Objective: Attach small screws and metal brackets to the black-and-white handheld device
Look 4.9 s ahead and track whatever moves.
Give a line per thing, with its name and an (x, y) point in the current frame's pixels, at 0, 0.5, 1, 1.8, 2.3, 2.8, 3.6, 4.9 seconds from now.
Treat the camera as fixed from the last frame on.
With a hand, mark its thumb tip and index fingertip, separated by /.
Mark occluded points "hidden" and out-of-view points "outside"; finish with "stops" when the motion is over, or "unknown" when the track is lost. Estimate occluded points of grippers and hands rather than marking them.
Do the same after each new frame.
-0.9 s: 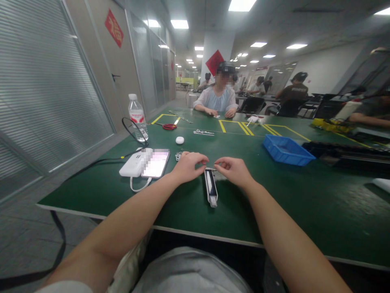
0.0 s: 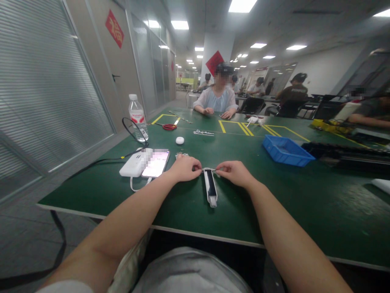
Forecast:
left hand: (201, 171)/(201, 171) (202, 171)/(201, 171) (202, 171)/(201, 171) (202, 171)/(201, 171) (202, 171)/(201, 172) (202, 171)/(201, 171) (191, 158)/(191, 156) (180, 157)/(183, 153)

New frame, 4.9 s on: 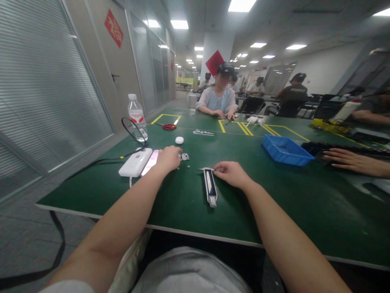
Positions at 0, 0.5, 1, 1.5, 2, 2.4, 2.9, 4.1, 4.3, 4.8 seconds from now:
small metal bracket: hidden hidden hidden hidden hidden (182, 156) (181, 152) (193, 169) (194, 169) (197, 169)
left hand: (179, 157)/(182, 153) (183, 160)/(186, 155) (182, 159)/(185, 154) (182, 159)/(185, 155) (182, 158)/(185, 153) (181, 160)/(185, 154) (182, 154)/(188, 150) (196, 167)/(200, 164) (196, 167)/(201, 165) (197, 171)/(204, 168)

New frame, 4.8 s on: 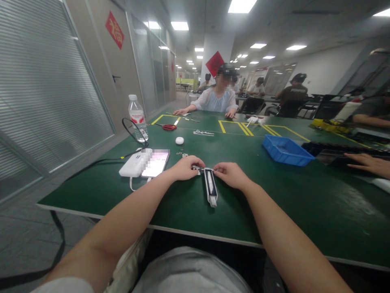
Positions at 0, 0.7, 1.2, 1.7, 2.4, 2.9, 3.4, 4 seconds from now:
small metal bracket: (185, 155) (185, 155) (185, 155) (186, 157) (186, 158) (199, 155) (213, 165) (220, 169)
left hand: (197, 171)/(204, 168) (200, 175)/(207, 166) (197, 171)/(207, 162) (183, 160)/(189, 152) (182, 159)/(183, 158) (196, 159)/(197, 159) (206, 169)/(212, 164) (199, 171)/(201, 170)
right hand: (214, 172)/(213, 173) (214, 172)/(213, 173) (215, 172)/(212, 172) (219, 173)/(213, 168) (218, 171)/(214, 169) (219, 163)/(216, 160) (215, 162)/(214, 156) (221, 167)/(222, 163)

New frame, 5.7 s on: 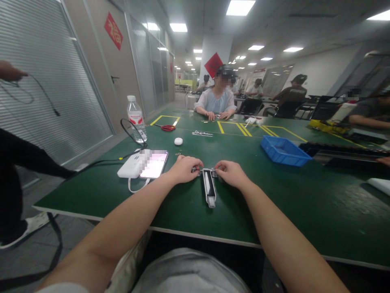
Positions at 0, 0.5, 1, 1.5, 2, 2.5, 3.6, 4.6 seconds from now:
left hand: (198, 172)/(202, 169) (199, 172)/(203, 169) (198, 172)/(203, 169) (190, 162)/(192, 159) (186, 165)/(185, 164) (186, 165)/(183, 164) (189, 166)/(190, 168) (207, 167)/(207, 168)
right hand: (217, 170)/(215, 171) (215, 173)/(212, 172) (215, 173)/(212, 172) (214, 173)/(212, 172) (214, 173)/(213, 172) (214, 173)/(212, 172) (214, 173)/(212, 172) (210, 166)/(208, 168)

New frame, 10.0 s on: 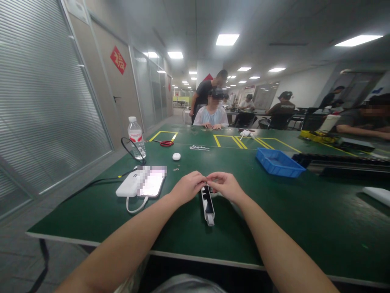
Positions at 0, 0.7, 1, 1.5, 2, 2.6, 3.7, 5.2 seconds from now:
left hand: (204, 184)/(208, 183) (203, 184)/(207, 182) (197, 180)/(202, 176) (193, 183)/(199, 181) (194, 185)/(200, 184) stops
right hand: (206, 183)/(207, 179) (208, 181)/(209, 177) (215, 180)/(213, 178) (216, 186)/(212, 184) (214, 186)/(211, 182) (214, 186)/(212, 183) (216, 186)/(211, 183) (215, 188)/(214, 187)

